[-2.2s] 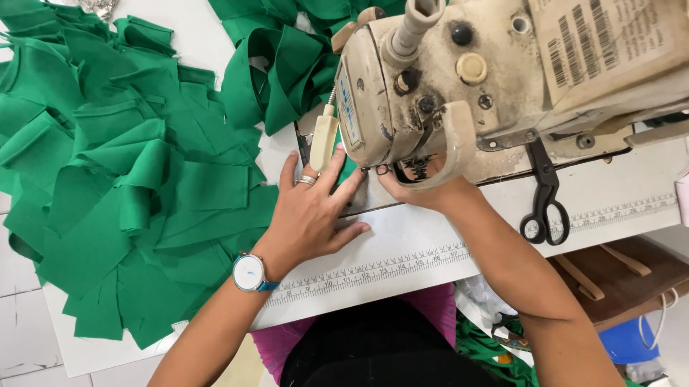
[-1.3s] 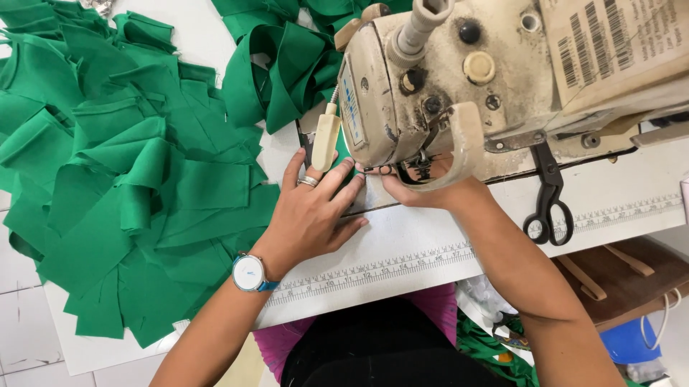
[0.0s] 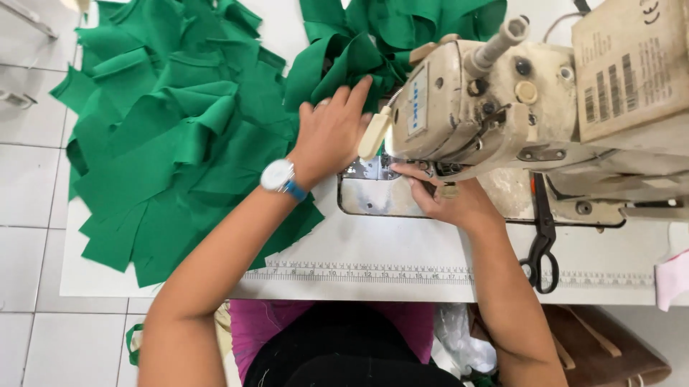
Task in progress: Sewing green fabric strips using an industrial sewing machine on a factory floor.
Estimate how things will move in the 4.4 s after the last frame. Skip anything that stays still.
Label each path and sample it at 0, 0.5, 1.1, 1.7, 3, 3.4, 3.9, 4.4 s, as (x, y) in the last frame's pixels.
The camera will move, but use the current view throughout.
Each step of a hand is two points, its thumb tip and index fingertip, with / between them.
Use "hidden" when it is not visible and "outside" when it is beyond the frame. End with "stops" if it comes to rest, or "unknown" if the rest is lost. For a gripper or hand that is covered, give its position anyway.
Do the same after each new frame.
green fabric strip: (377, 108) (369, 97) (370, 80) stops
green fabric strip: hidden hidden (196, 104) (370, 275) (389, 252) (388, 246) (383, 253) (374, 241)
tangled bunch of sewn green strips: (371, 43) outside (340, 36) stops
left hand: (365, 117)/(368, 78) (364, 66)/(354, 52) (200, 98)/(190, 93) (359, 292)/(385, 257) (364, 225)/(373, 217) (370, 209)/(378, 201) (372, 198)/(374, 201) (383, 213)/(381, 189)
right hand: (405, 181)/(397, 165) (408, 180)/(398, 170) (405, 204)/(391, 188) (381, 266)/(385, 245) (409, 248)/(407, 239) (404, 246)/(399, 240) (383, 251)/(394, 241) (414, 206)/(395, 187)

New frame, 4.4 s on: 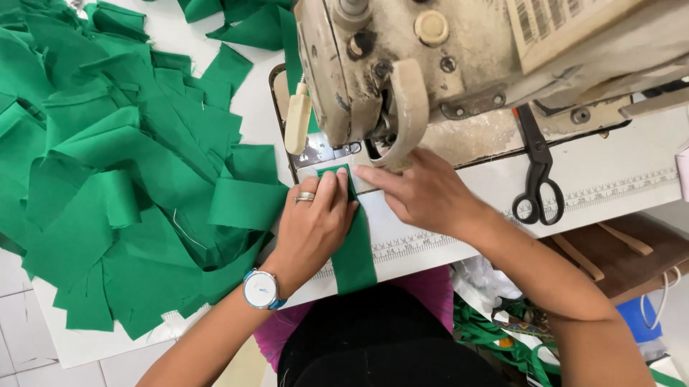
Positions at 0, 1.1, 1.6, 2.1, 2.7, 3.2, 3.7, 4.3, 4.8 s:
green fabric strip: (351, 231) (347, 223) (349, 223) (347, 226) (340, 211) (348, 208) (346, 189) (336, 170) (335, 163)
left hand: (353, 198)/(342, 173) (345, 172)/(332, 146) (340, 170)/(333, 144) (358, 194)/(362, 184) (359, 221)/(359, 216) (365, 217)/(363, 208) (358, 179)/(356, 172) (362, 198)/(360, 186) (368, 224)/(369, 214)
right hand: (385, 181)/(358, 167) (381, 158)/(376, 156) (393, 159)/(388, 161) (387, 156)/(396, 171) (377, 182)/(342, 176) (375, 184)/(344, 180) (376, 168)/(339, 158) (384, 168)/(347, 163) (380, 179)/(348, 180)

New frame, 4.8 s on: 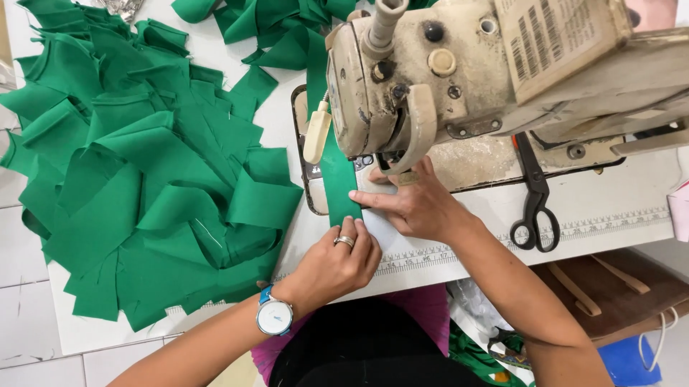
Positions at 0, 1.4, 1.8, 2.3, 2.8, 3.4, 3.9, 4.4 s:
green fabric strip: (340, 183) (335, 169) (334, 166) (333, 151) (314, 93) (305, 95) (308, 98) (297, 57)
left hand: (368, 243)/(368, 234) (358, 222)/(358, 214) (354, 231)/(359, 222) (352, 219)/(357, 203) (348, 200)/(355, 178) (338, 180)/(330, 163) (340, 176)/(337, 154) (328, 166)/(316, 153)
right hand: (381, 201)/(351, 200) (382, 199)/(352, 198) (381, 198)/(349, 197) (381, 187)/(348, 182) (385, 183)/(349, 173) (377, 189)/(349, 176) (382, 189)/(365, 170) (385, 188)/(371, 166)

